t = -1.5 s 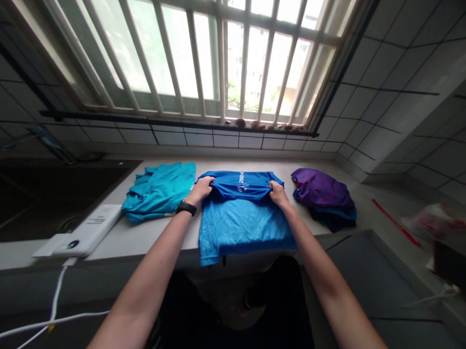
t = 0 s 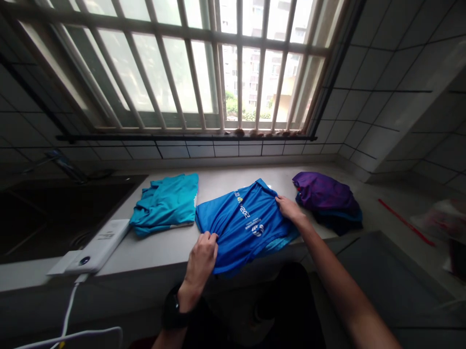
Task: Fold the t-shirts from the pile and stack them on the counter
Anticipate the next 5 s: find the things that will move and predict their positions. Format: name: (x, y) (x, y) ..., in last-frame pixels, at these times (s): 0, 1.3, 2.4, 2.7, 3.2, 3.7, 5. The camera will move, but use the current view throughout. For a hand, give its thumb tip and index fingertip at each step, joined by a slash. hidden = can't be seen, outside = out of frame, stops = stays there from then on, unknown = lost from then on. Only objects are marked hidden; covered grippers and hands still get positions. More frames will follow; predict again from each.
left hand: (216, 242)/(222, 241) (190, 252)/(205, 244) (212, 199)/(214, 197) (217, 223)/(215, 219) (226, 268)/(225, 267) (217, 257)/(209, 249) (217, 254)/(219, 255)
right hand: (280, 204)/(271, 200) (263, 240)/(261, 233) (272, 191)/(267, 188) (269, 209)/(264, 204) (263, 261)/(262, 255) (276, 253)/(278, 244) (284, 255)/(274, 253)

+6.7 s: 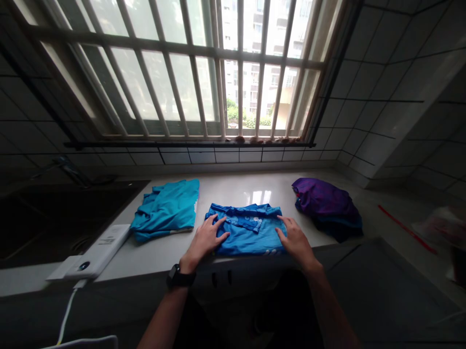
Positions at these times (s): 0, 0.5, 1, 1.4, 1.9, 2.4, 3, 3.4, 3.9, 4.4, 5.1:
left hand: (226, 233)/(226, 220) (235, 224)/(238, 214) (225, 211)/(227, 215) (233, 216)/(233, 213) (234, 222)/(234, 222) (233, 217)/(235, 218) (234, 223)/(236, 219) (237, 224)/(239, 214) (236, 224)/(239, 218) (235, 224)/(239, 218) (233, 224)/(235, 214)
right hand: (276, 230)/(273, 219) (262, 232)/(258, 224) (261, 232)/(258, 223) (261, 232)/(257, 223) (261, 232)/(258, 223) (261, 232)/(258, 223) (261, 231)/(259, 222) (261, 212)/(261, 204) (261, 213)/(259, 208) stops

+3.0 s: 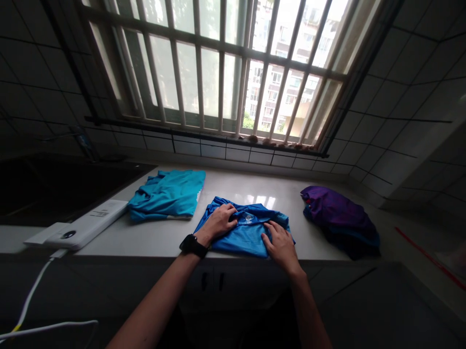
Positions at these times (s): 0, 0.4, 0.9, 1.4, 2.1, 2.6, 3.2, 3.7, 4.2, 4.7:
left hand: (236, 220)/(238, 216) (239, 220)/(243, 211) (238, 221)/(241, 215) (237, 221)/(241, 215) (235, 219)/(239, 210) (228, 234)/(224, 222) (228, 212)/(228, 204) (247, 269)/(250, 236) (230, 260)/(245, 247) (213, 267)/(228, 263)
right hand: (264, 232)/(263, 223) (266, 212)/(266, 205) (266, 214)/(264, 209) (266, 214)/(264, 209) (266, 214)/(264, 208) (266, 215)/(260, 208) (271, 223)/(268, 226) (267, 228)/(265, 231) (263, 242)/(257, 225) (278, 262)/(259, 254)

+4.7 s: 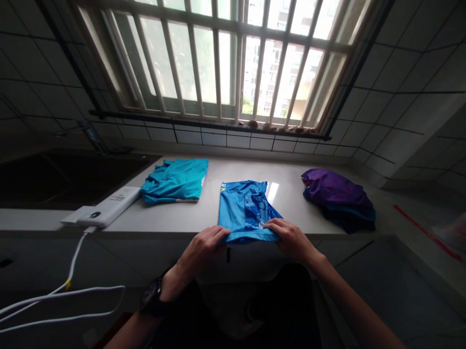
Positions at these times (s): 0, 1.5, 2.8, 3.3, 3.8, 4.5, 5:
blue t-shirt with white print: (248, 211) (246, 200) (179, 175) (179, 178) stops
left hand: (218, 240)/(231, 237) (228, 206)/(226, 196) (186, 196)/(181, 191) (188, 203)/(184, 199) (185, 202)/(183, 200) (223, 209)/(224, 210) (223, 209)/(224, 210)
right hand: (277, 236)/(259, 229) (262, 197)/(268, 199) (189, 196)/(185, 187) (192, 199)/(187, 186) (249, 207)/(244, 206) (250, 203)/(248, 202) (312, 192)/(319, 188)

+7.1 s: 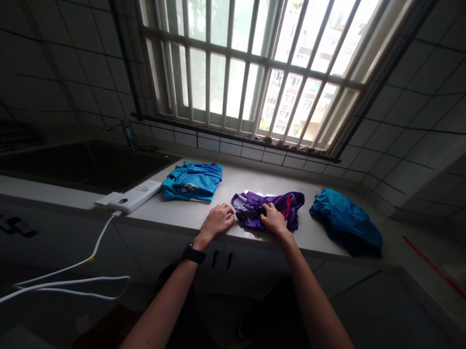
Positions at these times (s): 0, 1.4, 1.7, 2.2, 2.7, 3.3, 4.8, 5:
purple t-shirt with red pattern: (268, 209) (267, 209) (264, 212) (260, 216) (260, 219) (247, 222) (249, 232) (249, 232)
left hand: (233, 215)/(234, 217) (233, 215)/(233, 216) (240, 221)/(236, 214) (232, 209)/(231, 206) (231, 213)/(233, 217) (230, 211)/(230, 208) (219, 209)/(223, 209) (226, 214)/(228, 205)
right hand: (261, 214)/(259, 208) (261, 214)/(259, 208) (256, 214)/(254, 212) (283, 157)/(281, 163) unknown

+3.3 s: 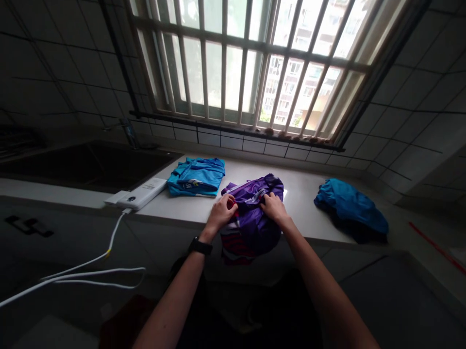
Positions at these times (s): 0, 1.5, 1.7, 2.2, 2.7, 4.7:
purple t-shirt with red pattern: (253, 215) (255, 223) (255, 224) (253, 226) (257, 196) (286, 200)
left hand: (235, 205)/(235, 202) (224, 204)/(227, 203) (231, 208)/(233, 199) (241, 212)/(238, 211) (205, 147)/(203, 140) (264, 270)/(265, 256)
right hand: (260, 206)/(261, 202) (277, 199)/(278, 188) (263, 212)/(266, 203) (271, 212)/(263, 206) (325, 186)/(318, 179) (305, 117)/(303, 143)

